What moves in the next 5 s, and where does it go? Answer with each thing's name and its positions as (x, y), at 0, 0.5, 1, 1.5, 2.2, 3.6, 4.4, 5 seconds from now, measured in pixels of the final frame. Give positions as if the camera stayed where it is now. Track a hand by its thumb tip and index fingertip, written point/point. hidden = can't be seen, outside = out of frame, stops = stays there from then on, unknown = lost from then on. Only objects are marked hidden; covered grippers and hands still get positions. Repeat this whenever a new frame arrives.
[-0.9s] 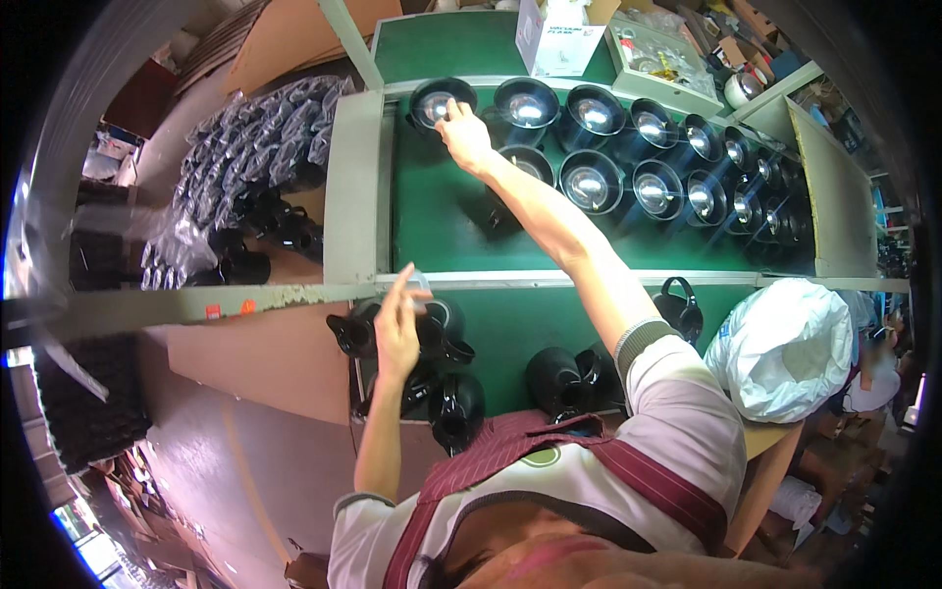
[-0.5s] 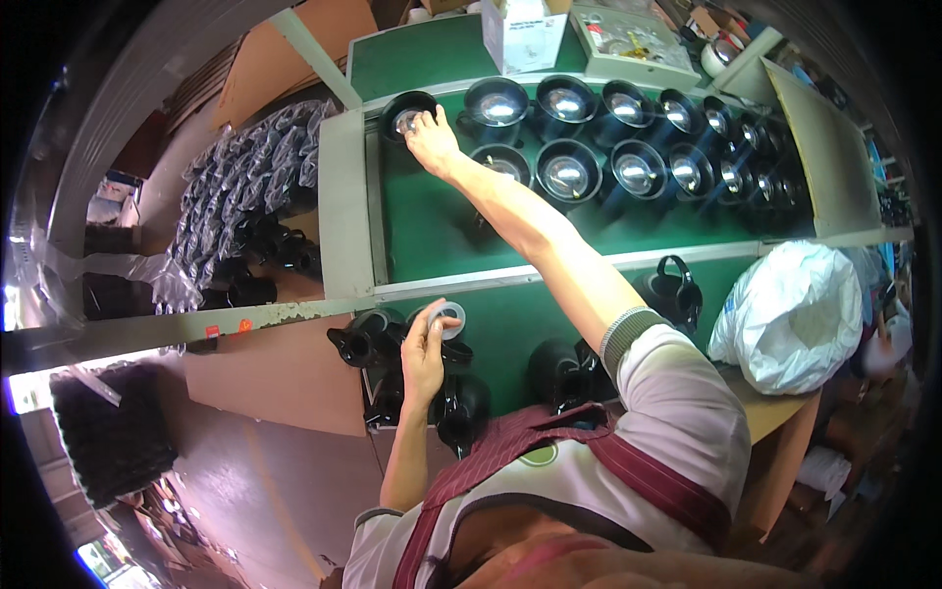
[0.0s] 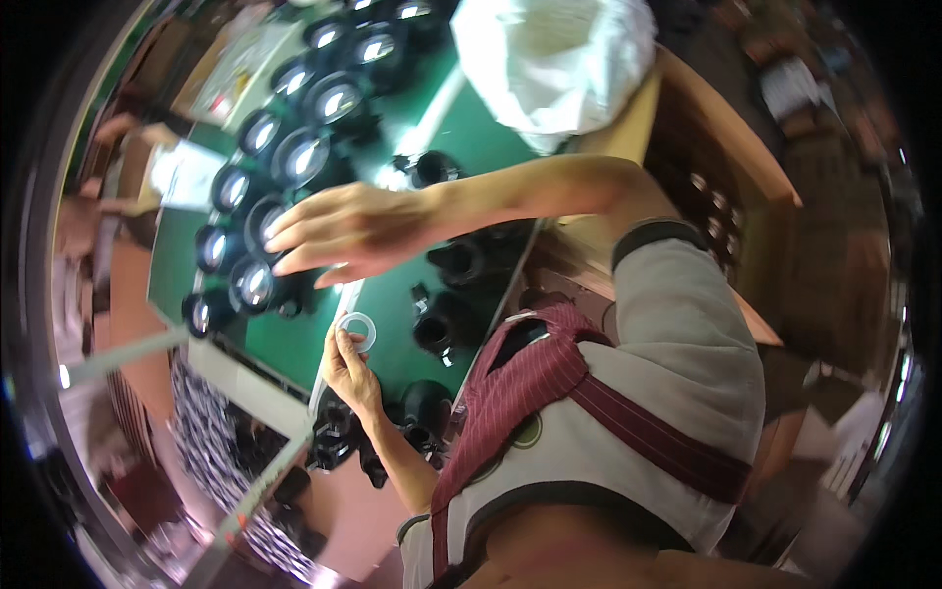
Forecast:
black plastic thermos jug: (443, 322) (443, 322) (443, 322) (443, 322) (443, 322) (335, 390) (292, 327) (253, 312)
white sealing ring: (355, 331) (518, 228) (543, 265) (492, 274) (432, 289) hidden hidden hidden
silver glass flask liner: hidden hidden (596, 229) (572, 269) (478, 287) (408, 281) (292, 309) (243, 321)
left hand: (341, 332)/(344, 316) (513, 213)/(511, 201) (534, 256)/(530, 242) (476, 274)/(465, 248) (441, 341)/(384, 324) (367, 447)/(267, 417) (296, 391)/(279, 381) (310, 431)/(309, 412)
right hand: (332, 274)/(292, 263) (651, 222)/(642, 211) (612, 252)/(600, 238) (613, 272)/(594, 195) (519, 249)/(480, 249) (421, 295)/(399, 292) (328, 334)/(308, 301) (269, 330)/(264, 325)

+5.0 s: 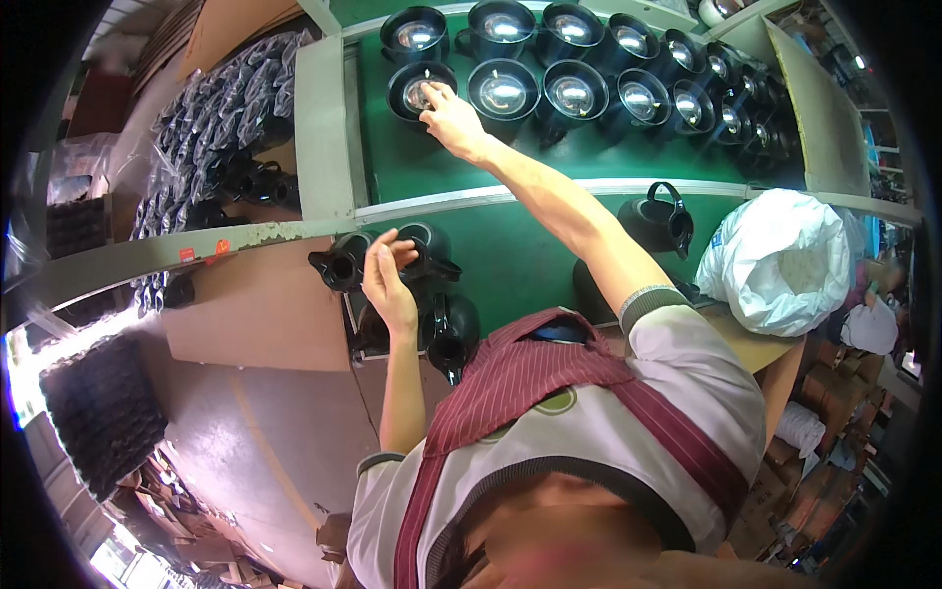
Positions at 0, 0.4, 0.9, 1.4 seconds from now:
left hand: (379, 247)/(395, 231) (449, 232)/(456, 219) (589, 414)/(593, 398) (563, 481)/(556, 476)
right hand: (426, 126)/(426, 118) (446, 169)/(449, 129) (540, 385)/(550, 368) (548, 453)/(552, 448)

